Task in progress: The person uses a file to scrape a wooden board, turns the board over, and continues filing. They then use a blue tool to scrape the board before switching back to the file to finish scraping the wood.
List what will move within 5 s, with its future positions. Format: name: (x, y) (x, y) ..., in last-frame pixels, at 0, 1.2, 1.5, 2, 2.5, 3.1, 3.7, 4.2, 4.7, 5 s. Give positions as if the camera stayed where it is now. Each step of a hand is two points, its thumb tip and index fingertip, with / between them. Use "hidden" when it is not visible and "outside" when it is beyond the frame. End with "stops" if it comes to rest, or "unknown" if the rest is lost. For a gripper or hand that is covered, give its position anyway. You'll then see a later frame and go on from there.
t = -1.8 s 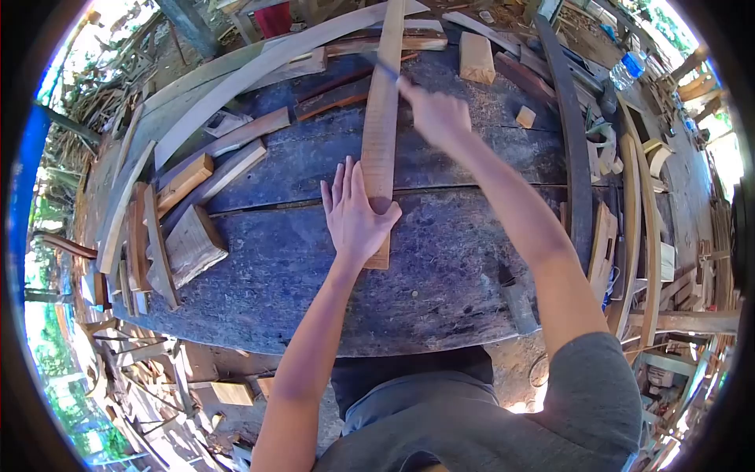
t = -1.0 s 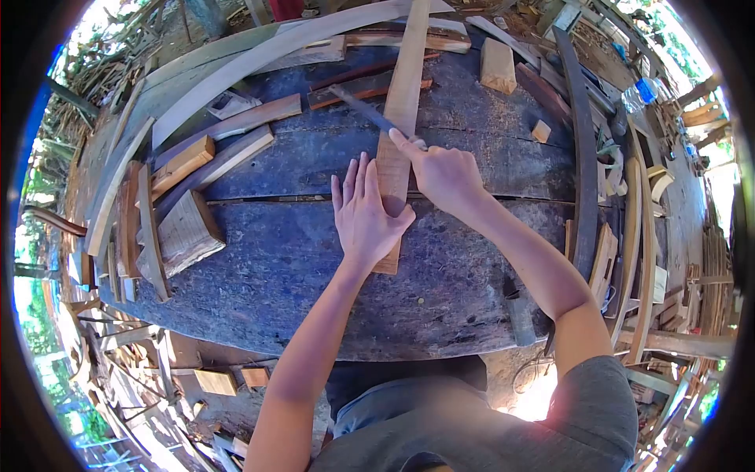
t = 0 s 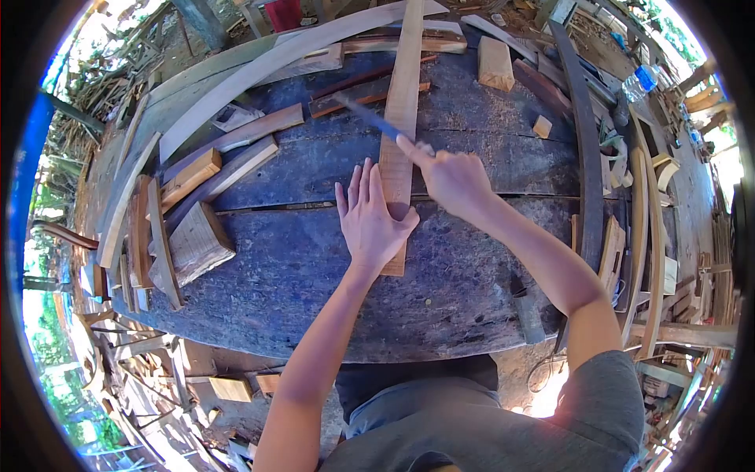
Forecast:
long tapered wooden board: (400, 130) (401, 135) hidden hidden hidden (398, 152) (400, 143) stops
blue metal file: (381, 124) (410, 72) (382, 127) (379, 130) (383, 98) (404, 96) (389, 62) (393, 45) (397, 34) (382, 85)
right hand: (434, 161)/(411, 136) (442, 103)/(421, 83) (438, 156)/(413, 131) (432, 149)/(409, 127) (431, 121)/(407, 99) (442, 138)/(425, 109) (423, 101)/(406, 80) (426, 80)/(411, 66) (423, 67)/(409, 52) (427, 115)/(409, 100)

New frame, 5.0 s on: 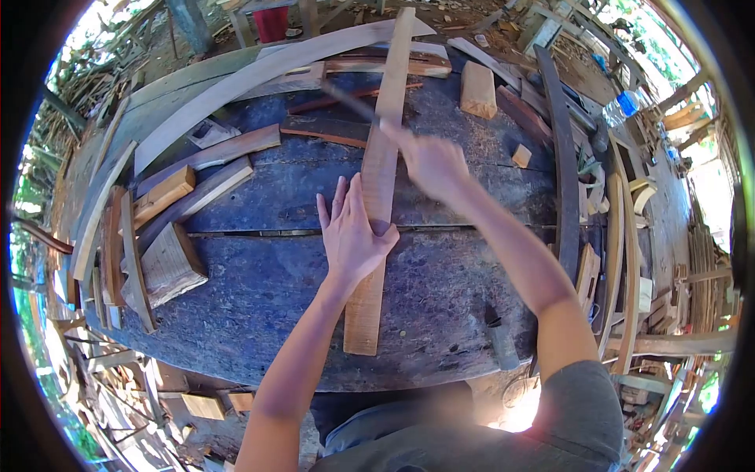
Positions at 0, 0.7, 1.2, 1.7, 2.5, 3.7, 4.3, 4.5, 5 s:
long tapered wooden board: (379, 175) (378, 174) (379, 174) (379, 176) (380, 201) (409, 197) (335, 205) (335, 196) (335, 182)
blue metal file: (363, 110) (385, 57) (392, 61) (386, 81) (498, 197) (486, 193) (478, 191) (476, 183) (474, 184)
left hand: (389, 226)/(356, 174) (386, 226)/(354, 173) (386, 225)/(353, 174) (387, 224)/(355, 172) (336, 318)/(322, 289) (439, 355)/(390, 275) (294, 331)/(271, 301) (349, 256)/(323, 213) (341, 226)/(341, 190)
right hand: (407, 143)/(390, 126) (410, 93)/(397, 76) (413, 95)/(397, 79) (414, 120)/(400, 102) (490, 250)/(490, 223) (479, 252)/(488, 222) (474, 253)/(479, 222) stops

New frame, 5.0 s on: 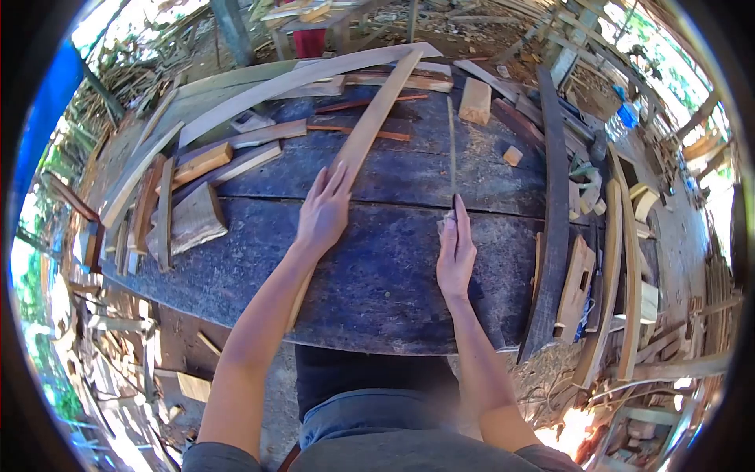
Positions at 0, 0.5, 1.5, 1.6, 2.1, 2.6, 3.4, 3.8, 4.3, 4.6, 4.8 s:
long tapered wooden board: (347, 168) (340, 172) (338, 175) (337, 181) (343, 178) (360, 143) (357, 163) stops
blue metal file: (453, 160) (450, 161) (457, 166) (454, 163) (453, 162) (454, 160) (377, 192) (355, 211) (349, 157) (348, 213) (333, 191)
left hand: (346, 197)/(348, 167) (369, 195)/(355, 154) (398, 184)/(393, 143) (357, 202)/(342, 162) (347, 212)/(321, 174) (375, 155)/(344, 132) (363, 275)/(332, 238) (371, 280)/(370, 252) (373, 282)/(372, 255) (377, 284)/(372, 249) (375, 281)/(366, 246)
right hand: (452, 220)/(459, 195) (449, 220)/(456, 196) (450, 219)/(456, 198) (451, 219)/(457, 197) (451, 219)/(458, 196) (452, 219)/(459, 195) (408, 236)/(407, 209) (393, 249)/(384, 225) (381, 194)/(374, 177) (390, 252)/(375, 229) (373, 223)/(361, 201)

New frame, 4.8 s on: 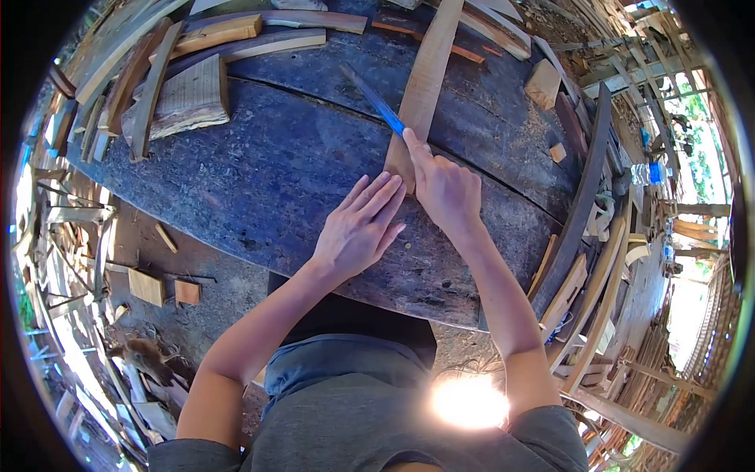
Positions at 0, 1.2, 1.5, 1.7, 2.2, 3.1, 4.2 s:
long tapered wooden board: (425, 85) (425, 83) (430, 72) (427, 74) (407, 75) (409, 60) (418, 53)
blue metal file: (383, 110) (393, 101) (395, 91) (399, 108) (375, 112) (388, 89) (391, 67)
left hand: (400, 228)/(406, 188) (402, 228)/(407, 185) (411, 218)/(406, 173) (416, 193)/(385, 145) (386, 170)/(361, 129) stops
right hand: (418, 163)/(412, 134) (422, 154)/(415, 130) (423, 146)/(419, 120) (429, 162)/(423, 135) (411, 158)/(402, 132) (407, 130)/(400, 107) (416, 121)/(410, 97)

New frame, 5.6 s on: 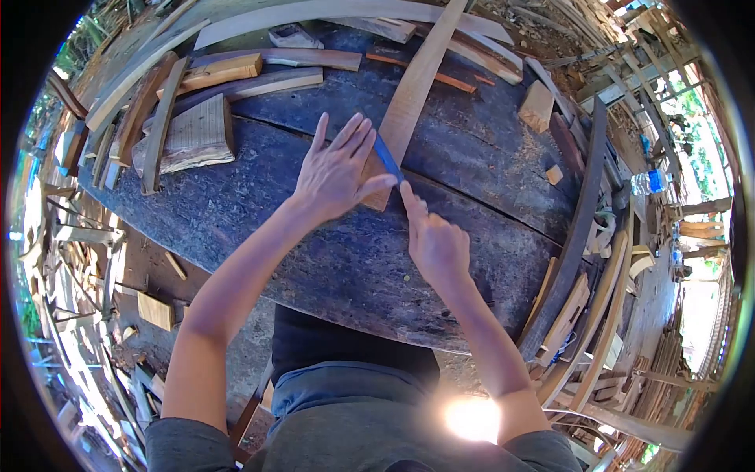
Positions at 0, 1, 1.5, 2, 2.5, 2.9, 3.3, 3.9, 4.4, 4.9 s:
long tapered wooden board: (410, 97) (421, 89) (428, 91) (447, 121) (431, 155) (375, 133) (280, 134) (287, 129) (287, 129) (279, 108)
blue metal file: (385, 156) (441, 147) (452, 155) (471, 126) (442, 184) (436, 188) (335, 165) (327, 183) (290, 150) (300, 169)
left hand: (387, 176)/(370, 124) (410, 156)/(391, 133) (421, 175)/(420, 133) (449, 251)/(439, 186) (403, 126)/(411, 126) (362, 104)/(371, 108) (268, 128)/(259, 115) (316, 205)/(299, 157) (288, 184)/(254, 140) (265, 176)/(239, 143)
right hand: (415, 217)/(408, 184) (453, 204)/(456, 174) (462, 214)/(468, 186) (448, 181)/(486, 159) (421, 258)/(458, 216) (437, 270)/(462, 225) (355, 241)/(366, 190) (371, 214)/(364, 186) (333, 172)/(324, 135) (349, 193)/(364, 161)

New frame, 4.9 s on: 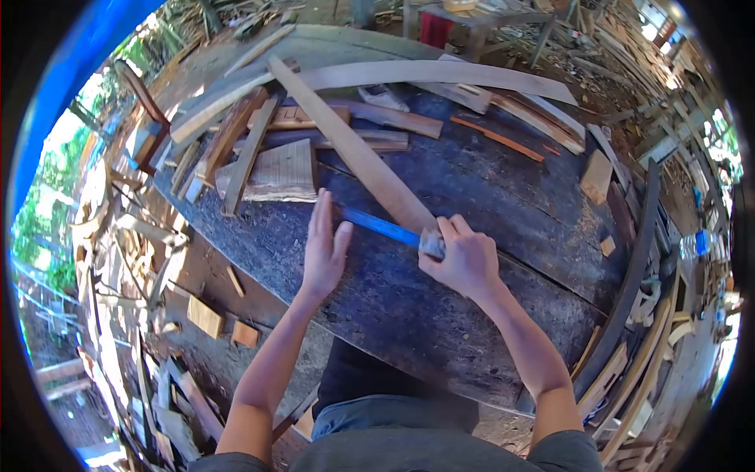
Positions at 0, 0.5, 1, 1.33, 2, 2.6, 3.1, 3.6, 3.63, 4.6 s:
long tapered wooden board: (372, 169) (538, 260) (530, 270) (510, 210) (499, 150) (461, 205) (493, 160) (454, 186) (449, 187) (442, 226)
blue metal file: (387, 229) (539, 365) (551, 384) (537, 275) (535, 197) (450, 256) (536, 189) (459, 240) (445, 244) (447, 278)
short curved wood strip: (389, 117) (389, 117) (389, 117) (389, 117) (389, 117) (389, 117) (377, 114) (376, 123) (376, 123) (384, 136)
left hand: (355, 230)/(332, 195) (489, 330)/(492, 261) (442, 276)/(443, 240) (443, 281)/(444, 247) (445, 281)/(445, 249) (414, 249)/(417, 236) (429, 131)/(416, 108) (394, 148)/(391, 127) (388, 149)/(386, 129) (429, 315)/(431, 258)
right hand: (428, 256)/(444, 229) (545, 410)/(568, 387) (562, 416)/(584, 390) (561, 316)/(575, 288) (566, 231)/(575, 201) (487, 295)/(507, 271) (553, 239)/(567, 221) (486, 281)/(507, 268) (476, 285)/(498, 273) (473, 311)/(477, 286)

